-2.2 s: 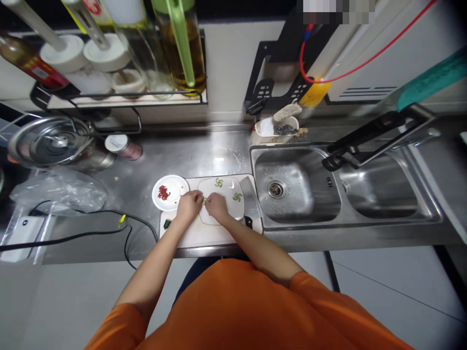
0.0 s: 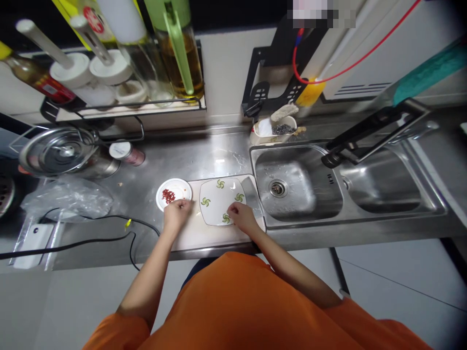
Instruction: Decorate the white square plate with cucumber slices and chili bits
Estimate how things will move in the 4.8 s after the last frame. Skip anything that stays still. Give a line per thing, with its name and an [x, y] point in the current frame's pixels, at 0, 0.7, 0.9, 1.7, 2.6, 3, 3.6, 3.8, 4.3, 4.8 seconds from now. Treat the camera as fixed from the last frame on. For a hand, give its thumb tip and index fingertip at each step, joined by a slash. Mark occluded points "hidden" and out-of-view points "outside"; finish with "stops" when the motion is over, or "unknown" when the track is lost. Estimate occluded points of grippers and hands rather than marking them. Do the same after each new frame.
left hand: [189, 202]/[189, 205] [199, 213]/[201, 209] [198, 211]/[201, 207] [201, 202]/[204, 198] [206, 205]/[207, 203] stops
right hand: [230, 211]/[228, 213] [244, 201]/[243, 196] [245, 199]/[246, 197] [250, 196]/[248, 198] [232, 197]/[229, 199] [212, 202]/[211, 204] stops

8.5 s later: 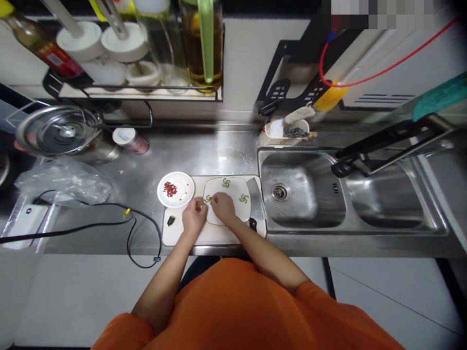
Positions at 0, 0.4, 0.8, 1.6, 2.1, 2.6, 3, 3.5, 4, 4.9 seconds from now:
left hand: [203, 205]/[202, 202] [203, 204]/[202, 203] [207, 202]/[207, 196] [208, 201]/[209, 197] [208, 201]/[209, 197] [206, 202]/[207, 196] [172, 198]/[170, 195] [171, 197]/[170, 194] [180, 196]/[180, 196] [226, 183]/[226, 183]
right hand: [214, 198]/[213, 201] [213, 198]/[211, 202] [212, 199]/[212, 202] [213, 199]/[212, 202] [214, 200]/[212, 203] [216, 200]/[214, 203] [226, 203]/[224, 205] [227, 205]/[224, 208] [228, 204]/[225, 207] [233, 184]/[229, 184]

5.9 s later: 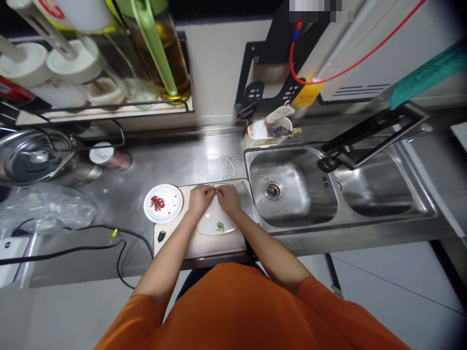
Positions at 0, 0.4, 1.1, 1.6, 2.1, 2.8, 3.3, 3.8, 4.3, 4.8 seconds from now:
left hand: [212, 190]/[214, 190] [212, 191]/[214, 191] [202, 196]/[202, 193] [156, 213]/[154, 213] [154, 213]/[152, 212] [225, 205]/[228, 205] [233, 205]/[235, 205] stops
right hand: [220, 192]/[216, 191] [220, 192]/[215, 191] [224, 192]/[219, 191] [221, 207]/[218, 207] [222, 210]/[219, 210] [243, 214]/[239, 213] [241, 207]/[238, 207] stops

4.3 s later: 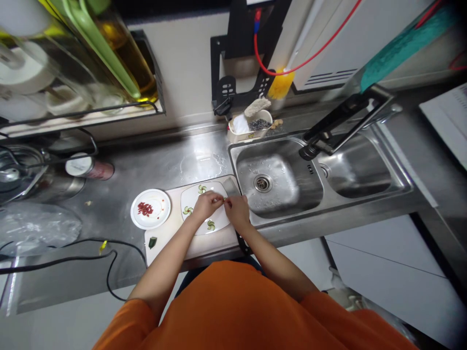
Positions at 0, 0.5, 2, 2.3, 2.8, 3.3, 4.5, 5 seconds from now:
left hand: [222, 200]/[224, 199] [221, 201]/[224, 199] [221, 201]/[224, 200] [221, 201]/[224, 200] [221, 201]/[224, 200] [221, 202]/[224, 199] [148, 216]/[147, 216] [162, 219]/[163, 217]
right hand: [227, 200]/[226, 203] [227, 201]/[226, 203] [227, 200]/[226, 203] [227, 200]/[226, 203] [228, 201]/[227, 202] [228, 202]/[227, 202] [217, 222]/[218, 224] [220, 222]/[221, 224]

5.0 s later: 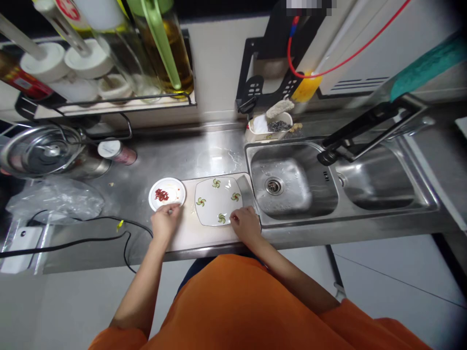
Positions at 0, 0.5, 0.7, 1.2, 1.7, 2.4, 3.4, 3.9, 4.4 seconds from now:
left hand: [178, 207]/[178, 205] [215, 218]/[217, 218] [212, 216]/[214, 216] [213, 216]/[215, 215] [219, 218]/[222, 216] [218, 219]/[220, 217] stops
right hand: [232, 216]/[232, 219] [228, 219]/[225, 218] [224, 222]/[219, 218] [226, 222]/[221, 218] [226, 222]/[223, 219] [225, 222]/[224, 221] [225, 219]/[224, 220] stops

